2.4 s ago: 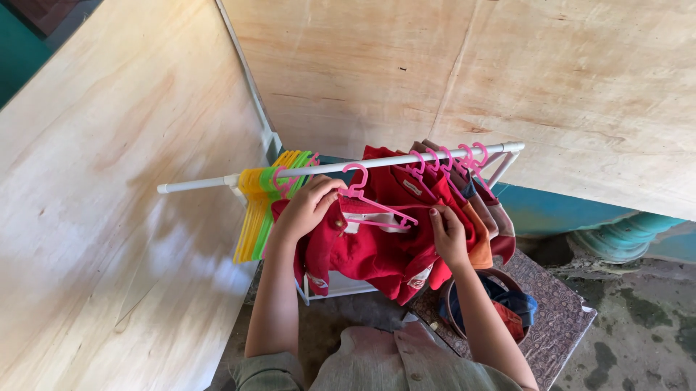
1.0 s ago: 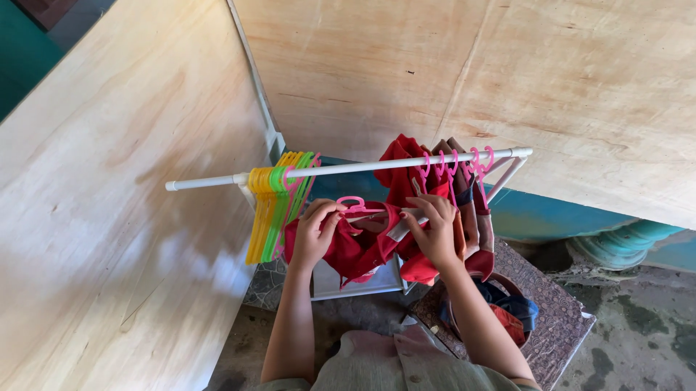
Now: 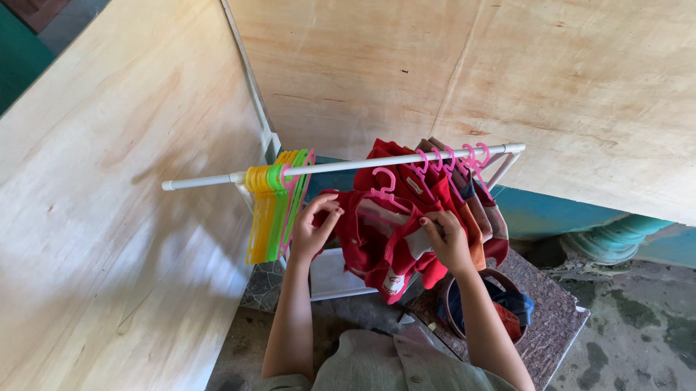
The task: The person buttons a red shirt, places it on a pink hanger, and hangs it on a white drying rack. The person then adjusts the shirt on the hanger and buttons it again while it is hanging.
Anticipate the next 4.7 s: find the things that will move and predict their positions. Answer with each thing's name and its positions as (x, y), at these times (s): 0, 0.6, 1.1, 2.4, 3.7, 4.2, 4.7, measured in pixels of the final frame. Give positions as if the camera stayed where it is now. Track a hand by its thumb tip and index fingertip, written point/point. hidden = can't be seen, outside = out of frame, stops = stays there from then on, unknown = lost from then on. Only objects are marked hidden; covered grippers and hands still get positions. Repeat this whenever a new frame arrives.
red shirt with cream panel: (375, 239) (381, 241) (380, 238) (390, 227) (382, 226) (376, 221) (377, 220)
pink plastic hanger: (382, 198) (397, 199) (405, 199) (388, 181) (379, 181) stops
left hand: (339, 209)/(339, 197) (342, 194)/(345, 188) (344, 193)/(343, 190) (371, 178)/(375, 173) (360, 189)/(350, 174) (364, 205)/(364, 200) (371, 203)/(370, 199)
right hand: (422, 221)/(423, 223) (435, 226)/(435, 228) (439, 227)/(438, 229) (416, 203)/(420, 202) (414, 217)/(417, 208) (387, 234)/(388, 226) (396, 233)/(398, 224)

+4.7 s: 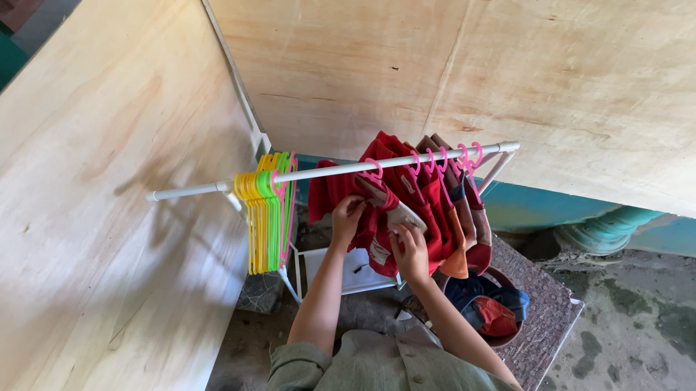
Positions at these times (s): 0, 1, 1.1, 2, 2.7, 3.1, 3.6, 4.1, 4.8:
left hand: (366, 202)/(364, 197) (368, 198)/(365, 195) (367, 197)/(365, 195) (363, 209)/(365, 205) (362, 216)/(363, 213) (364, 216)/(364, 214) (365, 222)/(365, 219) stops
right hand: (391, 232)/(393, 223) (392, 230)/(394, 222) (393, 229)/(395, 222) (387, 231)/(390, 223) (377, 227)/(383, 220) (378, 230)/(381, 220) (377, 233)/(380, 220) (374, 223)/(378, 211) (378, 223)/(378, 210)

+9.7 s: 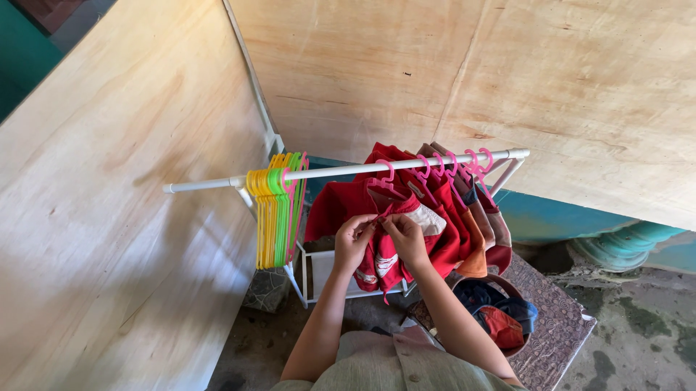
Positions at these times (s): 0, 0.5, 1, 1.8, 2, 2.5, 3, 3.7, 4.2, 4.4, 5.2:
right hand: (384, 218)/(383, 221) (385, 219)/(384, 223) (383, 223)/(384, 223) (376, 240)/(383, 232) (380, 238)/(385, 234) (390, 232)/(392, 231) (391, 233)/(392, 231) (391, 230)/(392, 225) (392, 232)/(385, 226) (395, 234)/(382, 230) (387, 245)/(387, 233)

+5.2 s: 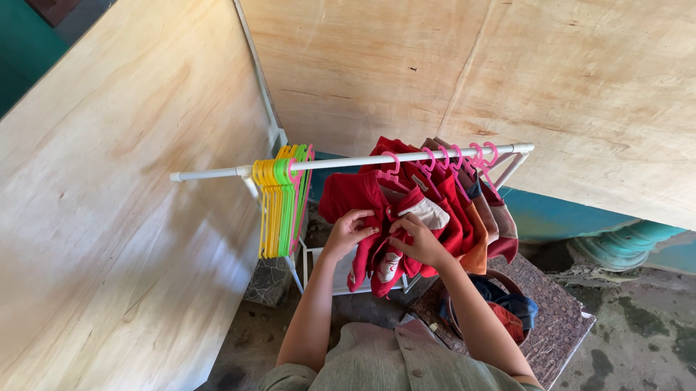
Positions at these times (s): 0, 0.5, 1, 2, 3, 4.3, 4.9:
right hand: (389, 241)/(389, 229) (392, 239)/(396, 230) (399, 236)/(406, 227) (399, 236)/(403, 229) (393, 236)/(394, 226) stops

